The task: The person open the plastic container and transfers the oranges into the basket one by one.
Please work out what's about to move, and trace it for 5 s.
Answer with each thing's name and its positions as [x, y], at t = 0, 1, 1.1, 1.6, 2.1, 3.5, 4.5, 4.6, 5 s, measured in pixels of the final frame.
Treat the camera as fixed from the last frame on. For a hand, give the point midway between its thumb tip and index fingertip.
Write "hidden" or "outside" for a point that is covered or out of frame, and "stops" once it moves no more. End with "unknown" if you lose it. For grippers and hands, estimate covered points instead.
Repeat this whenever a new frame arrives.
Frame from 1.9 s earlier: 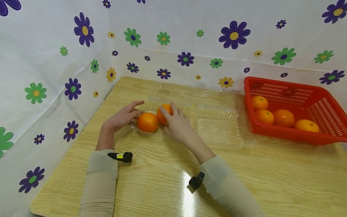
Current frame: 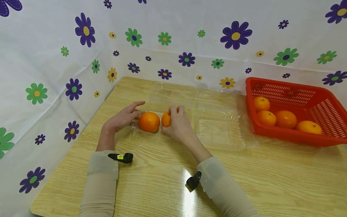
orange: [169, 118] [169, 118] [169, 118] [169, 116] [171, 114] [216, 96] [282, 97] [287, 98] [301, 102]
right hand: [161, 120] [157, 117] [156, 118] [158, 114] [163, 114] [199, 97] [259, 96] [264, 95] [281, 97]

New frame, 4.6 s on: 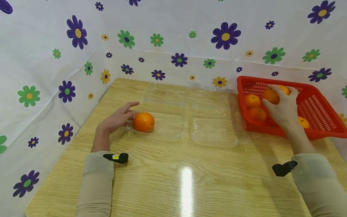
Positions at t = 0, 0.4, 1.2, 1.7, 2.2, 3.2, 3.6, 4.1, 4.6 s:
orange: [275, 95] [289, 99] [280, 95] [277, 97] [274, 100] [271, 103] stops
right hand: [254, 93] [270, 95] [263, 93] [264, 95] [261, 98] [259, 101] [258, 104] stops

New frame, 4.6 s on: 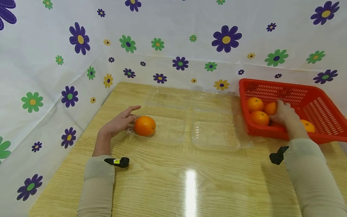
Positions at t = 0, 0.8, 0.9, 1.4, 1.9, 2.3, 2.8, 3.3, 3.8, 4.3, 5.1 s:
right hand: [262, 109] [261, 102] [260, 102] [251, 102] [248, 105] [248, 106] [246, 107] [246, 108] [240, 109] [231, 110] [212, 111]

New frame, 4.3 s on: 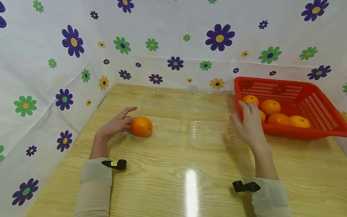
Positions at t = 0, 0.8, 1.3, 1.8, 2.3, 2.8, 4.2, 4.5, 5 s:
right hand: [226, 108] [207, 110] [194, 113] [172, 117] [143, 122] [139, 125] [139, 124] stops

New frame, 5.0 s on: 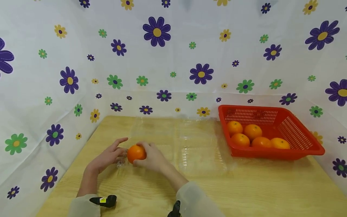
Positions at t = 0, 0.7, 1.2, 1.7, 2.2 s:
orange: [137, 154] [150, 141] [162, 135] [173, 134] [194, 122]
right hand: [132, 150] [144, 138] [158, 133] [167, 131] [185, 120]

